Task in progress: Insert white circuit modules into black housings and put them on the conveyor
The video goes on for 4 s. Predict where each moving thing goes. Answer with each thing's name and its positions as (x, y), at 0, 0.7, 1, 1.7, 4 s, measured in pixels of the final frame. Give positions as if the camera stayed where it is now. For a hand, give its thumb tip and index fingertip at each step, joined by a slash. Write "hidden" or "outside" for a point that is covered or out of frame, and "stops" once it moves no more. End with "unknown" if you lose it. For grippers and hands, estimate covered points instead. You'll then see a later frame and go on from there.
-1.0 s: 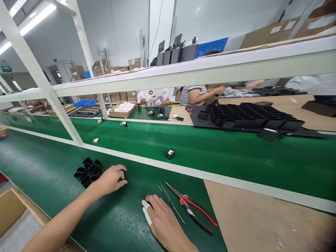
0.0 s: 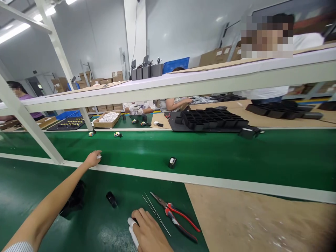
black plastic housing: (111, 200) (111, 205) (117, 216) (117, 220) (116, 211)
white circuit module: (98, 157) (126, 212) (126, 208) (120, 204) (96, 211)
left hand: (105, 157)/(104, 153) (117, 215)/(122, 190) (120, 225)/(131, 201) (120, 226)/(127, 199) (120, 219)/(120, 193)
right hand: (136, 232)/(134, 228) (133, 219)/(134, 210) (138, 218)/(133, 209) (133, 222)/(130, 208) (129, 222)/(124, 205)

